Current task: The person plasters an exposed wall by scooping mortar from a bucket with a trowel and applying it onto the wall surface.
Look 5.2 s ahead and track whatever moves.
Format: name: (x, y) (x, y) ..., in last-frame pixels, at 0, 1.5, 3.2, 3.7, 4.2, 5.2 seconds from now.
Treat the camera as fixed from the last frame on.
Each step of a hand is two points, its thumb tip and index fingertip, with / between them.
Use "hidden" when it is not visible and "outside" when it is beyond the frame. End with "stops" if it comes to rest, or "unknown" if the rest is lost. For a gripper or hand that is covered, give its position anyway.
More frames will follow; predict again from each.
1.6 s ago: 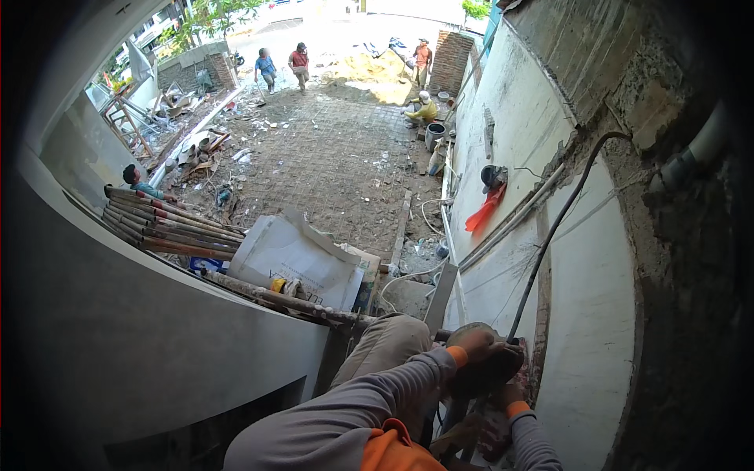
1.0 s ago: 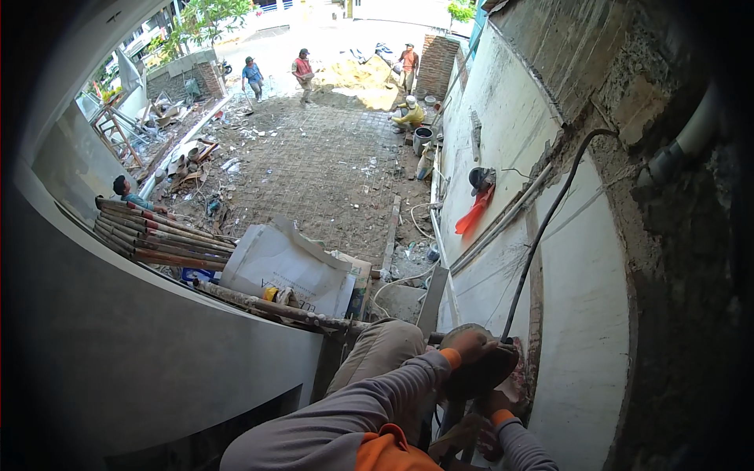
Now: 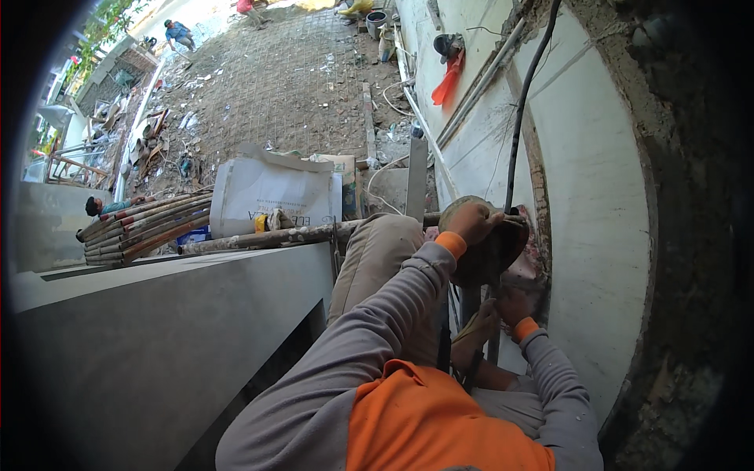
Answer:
steel trowel with wooden handle: (497, 280) hidden hidden hidden hidden (687, 82)

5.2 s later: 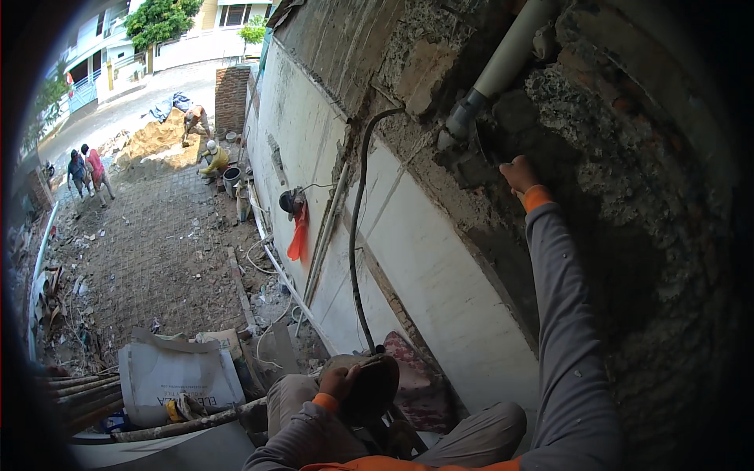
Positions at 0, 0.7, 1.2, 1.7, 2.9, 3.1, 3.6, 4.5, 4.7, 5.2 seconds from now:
steel trowel with wooden handle: (490, 153) (544, 146) (488, 162) (489, 176) (518, 249) (459, 331) (447, 341) (421, 373) (416, 384) (412, 386)
right hand: (501, 165)/(509, 170) (549, 160)/(561, 158) (490, 171)/(497, 175) (501, 184)/(511, 193) (528, 275)/(532, 275) (474, 345)/(482, 347) (469, 362)/(480, 361) (449, 391)/(460, 387) (452, 400)/(462, 391) (449, 402)/(457, 388)

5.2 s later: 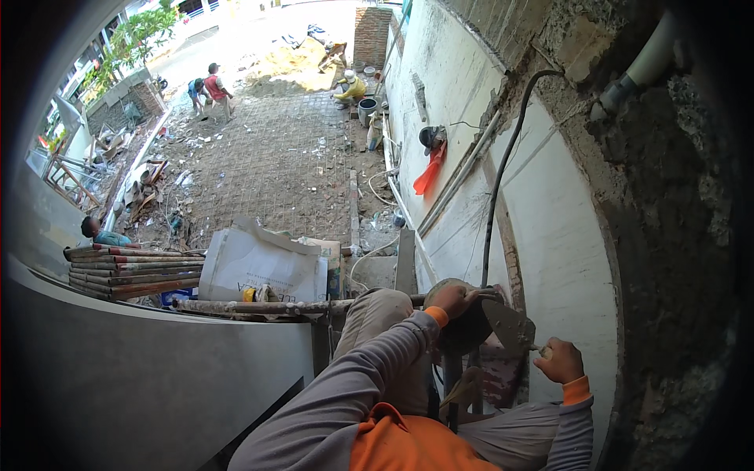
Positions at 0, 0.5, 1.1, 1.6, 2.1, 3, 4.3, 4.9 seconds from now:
steel trowel with wooden handle: (512, 330) (512, 326) (511, 328) (505, 338) (499, 333) hidden (679, 229) (693, 332)
dark mortar-stained bucket: (459, 319) (459, 319) (459, 320) (459, 316) (466, 320) (468, 317) (474, 314) (472, 320)
right hand: (538, 358)/(549, 348) (538, 352)/(549, 343) (535, 353)/(547, 346) (532, 357)/(538, 354) (507, 353)/(511, 347) (471, 344)/(473, 343) (695, 278)/(692, 264) (689, 363)/(694, 366)

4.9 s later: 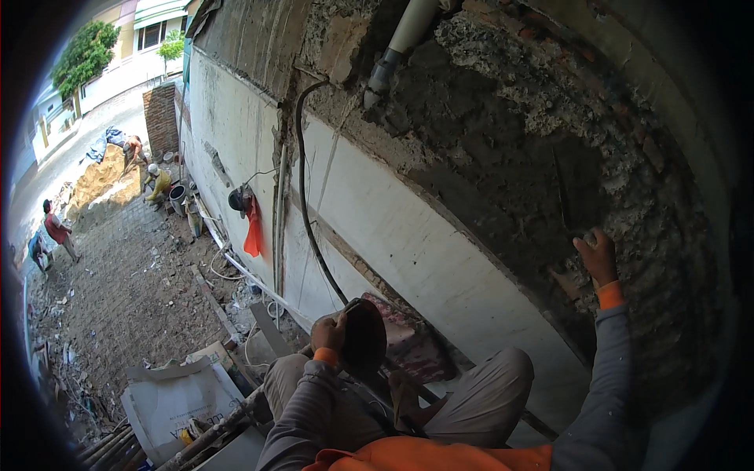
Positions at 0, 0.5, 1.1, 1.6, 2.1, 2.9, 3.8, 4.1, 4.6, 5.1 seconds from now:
steel trowel with wooden handle: (564, 212) (474, 295) (460, 298) (405, 317) (385, 347) (382, 346) (387, 357) (399, 342) (393, 351) (377, 364)
dark mortar-stained bucket: (358, 338) (354, 334) (318, 286) (372, 332) (367, 340) (368, 341) stops
left hand: (343, 311)/(334, 324) (349, 307)/(342, 318) (272, 292)/(284, 295) (353, 312)/(343, 331) (349, 318)/(337, 336) (354, 321)/(339, 334) (367, 323)/(352, 334) (369, 323)/(354, 336) (367, 327)/(350, 340) (357, 322)/(343, 337)
right hand: (579, 235)/(588, 232) (492, 315)/(502, 311) (483, 315)/(494, 314) (431, 326)/(431, 320) (400, 353)/(401, 350) (395, 356)/(396, 355) (394, 372)/(395, 362) (408, 348)/(411, 345) (406, 354)/(406, 356) (387, 377)/(384, 369)

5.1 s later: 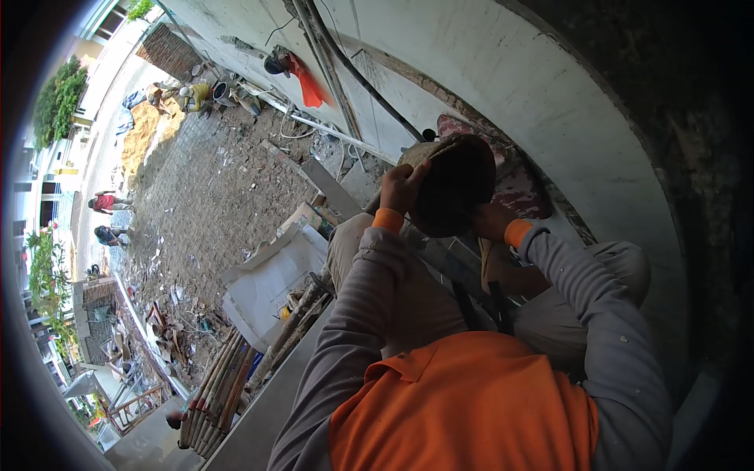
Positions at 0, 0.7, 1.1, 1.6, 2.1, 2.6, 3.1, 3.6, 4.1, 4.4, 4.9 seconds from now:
steel trowel with wooden handle: (459, 207) (479, 143) hidden hidden (526, 94) (555, 82) (561, 91) (544, 88) (554, 98) (558, 98) (565, 94)
dark mortar-stained bucket: (449, 185) (441, 172) (445, 163) (454, 171) (417, 134) (269, 121) (143, 319) (143, 319) (143, 319) (143, 319) hidden
left hand: (426, 160)/(411, 181) (395, 149)/(398, 173) (397, 147)/(403, 167) (412, 155)/(413, 167) (383, 139)/(387, 155) (236, 139)/(254, 144) (162, 429)/(106, 336) outside outside unknown
right hand: (472, 225)/(468, 213) (548, 170)/(545, 142) unknown

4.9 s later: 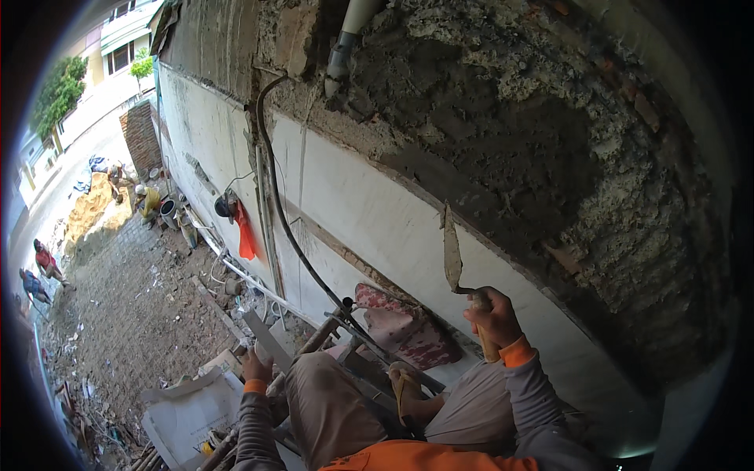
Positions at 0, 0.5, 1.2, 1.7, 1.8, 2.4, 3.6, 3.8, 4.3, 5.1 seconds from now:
steel trowel with wooden handle: (454, 268) (548, 283) (555, 364) (565, 469) outside hidden hidden hidden hidden (476, 315)
mortar-filled bucket with wire handle: hidden hidden hidden outside outside outside hidden hidden hidden (438, 350)
left hand: (274, 353)/(255, 340) (306, 376)/(303, 360) (299, 376)/(297, 357) (297, 380)/(296, 359) (297, 380)/(296, 359) (309, 350)/(315, 321) (324, 336)/(312, 311) (331, 337)/(318, 312) (361, 279)/(341, 253) (336, 334)/(307, 318)
right hand: (471, 308)/(474, 300) (550, 323)/(557, 318) (557, 394)/(563, 395) outside outside outside (556, 381)/(552, 385) (547, 383)/(543, 387) (536, 434)/(533, 437) (461, 338)/(473, 339)

